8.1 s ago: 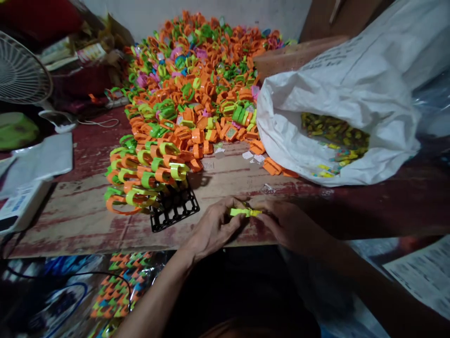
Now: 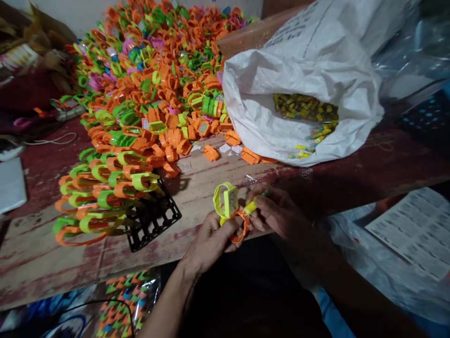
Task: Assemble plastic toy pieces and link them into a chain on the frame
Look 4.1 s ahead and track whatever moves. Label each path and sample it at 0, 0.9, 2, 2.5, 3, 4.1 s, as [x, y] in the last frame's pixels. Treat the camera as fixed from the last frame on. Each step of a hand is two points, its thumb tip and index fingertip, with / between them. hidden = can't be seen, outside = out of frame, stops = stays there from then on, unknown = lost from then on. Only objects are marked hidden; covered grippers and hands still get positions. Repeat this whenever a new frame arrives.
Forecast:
orange plastic toy watch: [239, 226] [233, 230] [154, 209] [140, 210] [136, 208] [120, 200]
small yellow toy stick: [250, 207] [249, 212] [159, 213] hidden hidden hidden
left hand: [250, 217]/[245, 232] [250, 218]/[245, 236] [49, 266]/[52, 260] unknown
right hand: [256, 199]/[250, 204] [247, 204]/[249, 211] [156, 217]/[163, 211] [149, 216]/[157, 219] [149, 215]/[155, 220] unknown

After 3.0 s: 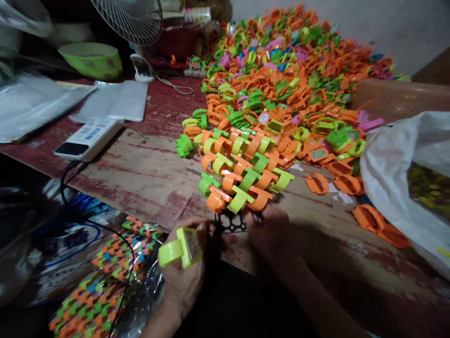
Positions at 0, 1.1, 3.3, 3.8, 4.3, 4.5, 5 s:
orange plastic toy watch: hidden hidden hidden [362, 206] [353, 217] [347, 210] [335, 221]

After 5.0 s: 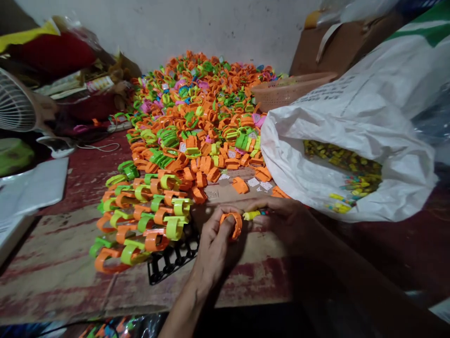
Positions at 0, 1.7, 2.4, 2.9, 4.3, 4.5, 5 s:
orange plastic toy watch: [231, 224] [244, 228] [239, 212] [222, 209] [253, 234] [254, 234] [252, 244]
small yellow toy stick with blue tip: [253, 215] [259, 227] [252, 208] [227, 201] [245, 204] [246, 206] [252, 217]
yellow plastic toy watch: hidden hidden hidden hidden [259, 209] [262, 211] [267, 225]
small yellow toy stick: hidden hidden hidden hidden [335, 196] [337, 198] [279, 207]
left hand: [236, 215]/[240, 219] [261, 223]/[257, 234] [245, 212]/[249, 201] [237, 196]/[240, 201] [268, 202]/[259, 198] [267, 204]/[262, 202] [276, 219]/[278, 219]
right hand: [254, 216]/[242, 214] [252, 207]/[248, 204] [240, 149]/[233, 148] [215, 146]/[214, 142] [342, 196]/[340, 199] [341, 197]/[340, 201] [279, 212]/[268, 208]

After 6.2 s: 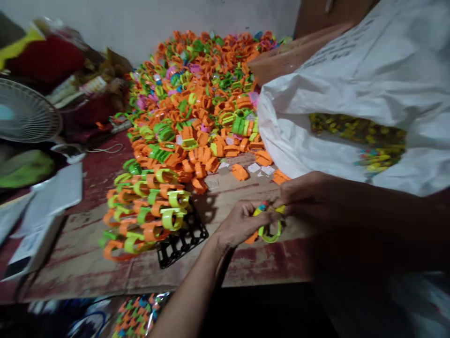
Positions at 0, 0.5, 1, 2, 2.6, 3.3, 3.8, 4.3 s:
orange plastic toy watch: [252, 238] [204, 275] [126, 335] [108, 326] outside outside [182, 265] [229, 210]
small yellow toy stick with blue tip: [259, 210] [261, 213] [124, 327] [110, 313] [134, 286] [93, 330] [168, 257] [212, 214]
yellow plastic toy watch: [270, 228] [267, 237] [230, 239] [159, 260] [145, 254] [116, 271] [116, 271] hidden
left hand: [283, 217]/[278, 228] [280, 217]/[276, 229] [148, 298]/[157, 317] [124, 291]/[129, 276] [136, 274]/[142, 269] [66, 328]/[121, 291] unknown
right hand: [280, 210]/[277, 220] [288, 210]/[277, 214] [232, 249]/[228, 256] [160, 265]/[158, 264] [158, 266]/[156, 272] [147, 295]/[138, 296] outside/[165, 328] [209, 219]/[211, 222]

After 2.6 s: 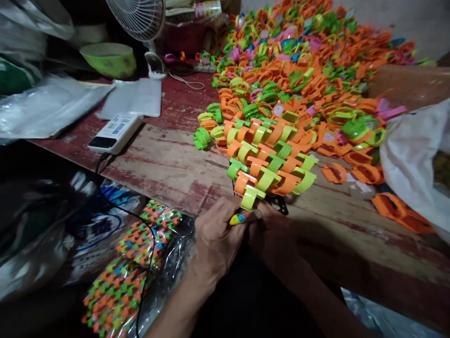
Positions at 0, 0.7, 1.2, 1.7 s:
orange plastic toy watch: [213, 250] [222, 267] [293, 227] [336, 203]
small yellow toy stick with blue tip: [239, 219] [216, 235] [274, 212] [311, 197]
left hand: [245, 210]/[249, 208] [216, 221]/[228, 217] unknown
right hand: [252, 214]/[245, 217] [274, 236]/[256, 231] [273, 284]/[260, 271] [309, 200]/[303, 203]

